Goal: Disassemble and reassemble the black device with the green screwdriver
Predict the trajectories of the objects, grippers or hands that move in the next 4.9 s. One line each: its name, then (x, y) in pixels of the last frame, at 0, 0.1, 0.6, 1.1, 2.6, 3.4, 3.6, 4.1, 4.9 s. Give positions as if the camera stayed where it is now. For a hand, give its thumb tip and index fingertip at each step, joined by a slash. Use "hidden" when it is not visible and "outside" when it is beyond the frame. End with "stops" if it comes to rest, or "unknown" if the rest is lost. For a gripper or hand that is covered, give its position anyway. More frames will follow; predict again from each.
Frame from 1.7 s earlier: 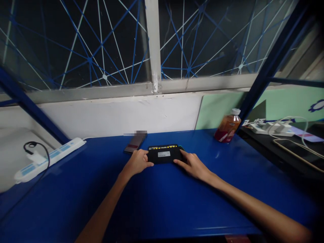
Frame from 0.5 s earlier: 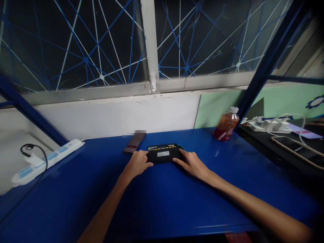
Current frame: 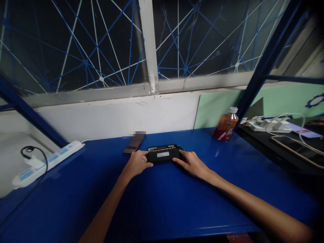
left hand: (153, 165)/(151, 157) (153, 165)/(151, 153) (153, 165)/(150, 154) (152, 170)/(150, 155) (153, 170)/(152, 155) (153, 170)/(152, 154) (153, 169)/(152, 154) (151, 170)/(150, 154) (150, 171)/(149, 156)
right hand: (174, 158)/(176, 159) (174, 158)/(176, 158) (174, 159)/(175, 157) (173, 162)/(174, 159) (174, 166)/(173, 149) (173, 167)/(173, 150) (173, 166)/(172, 150) (171, 166)/(170, 149) (172, 167)/(169, 148)

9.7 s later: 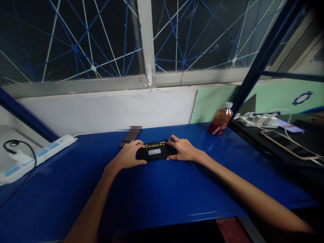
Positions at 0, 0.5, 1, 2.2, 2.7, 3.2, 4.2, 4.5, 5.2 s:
right hand: (167, 160)/(167, 143) (171, 162)/(169, 145) (173, 163)/(170, 146) (171, 162)/(169, 146) (171, 161)/(170, 147) (171, 162)/(170, 147) stops

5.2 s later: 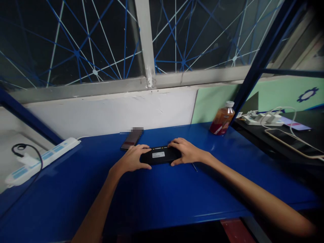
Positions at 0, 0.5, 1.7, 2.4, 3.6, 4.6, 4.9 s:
right hand: (172, 165)/(168, 147) (172, 164)/(167, 149) (166, 167)/(163, 149) (163, 169)/(161, 152) stops

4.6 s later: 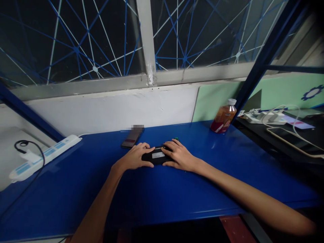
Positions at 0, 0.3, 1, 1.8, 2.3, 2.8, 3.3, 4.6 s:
right hand: (164, 165)/(161, 150) (163, 166)/(162, 148) (169, 164)/(170, 148) (171, 169)/(171, 150) (170, 170)/(170, 149) (169, 169)/(171, 149) stops

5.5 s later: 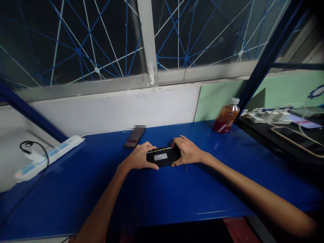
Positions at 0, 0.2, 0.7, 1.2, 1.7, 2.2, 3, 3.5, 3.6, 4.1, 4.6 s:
green-handled screwdriver: (185, 167) (185, 167) (185, 167) (185, 167) (185, 167) (185, 167) (181, 152) (187, 140) (189, 137) (188, 132) (187, 133)
left hand: (158, 170)/(159, 151) (157, 170)/(159, 150) (158, 171)/(160, 151) (158, 168)/(160, 149) (158, 167)/(160, 149) (157, 171)/(159, 148) (154, 170)/(157, 151) (157, 168)/(158, 150) (161, 168)/(160, 148) (171, 165)/(171, 150) (174, 164)/(173, 151)
right hand: (174, 167)/(174, 150) (174, 167)/(174, 149) (174, 167)/(174, 150) (174, 167)/(174, 149) (173, 165)/(169, 143) (172, 167)/(169, 143) (175, 141)/(179, 137) (186, 127)/(184, 130) (189, 125)/(187, 127) (189, 125)/(188, 119) (188, 125)/(188, 119)

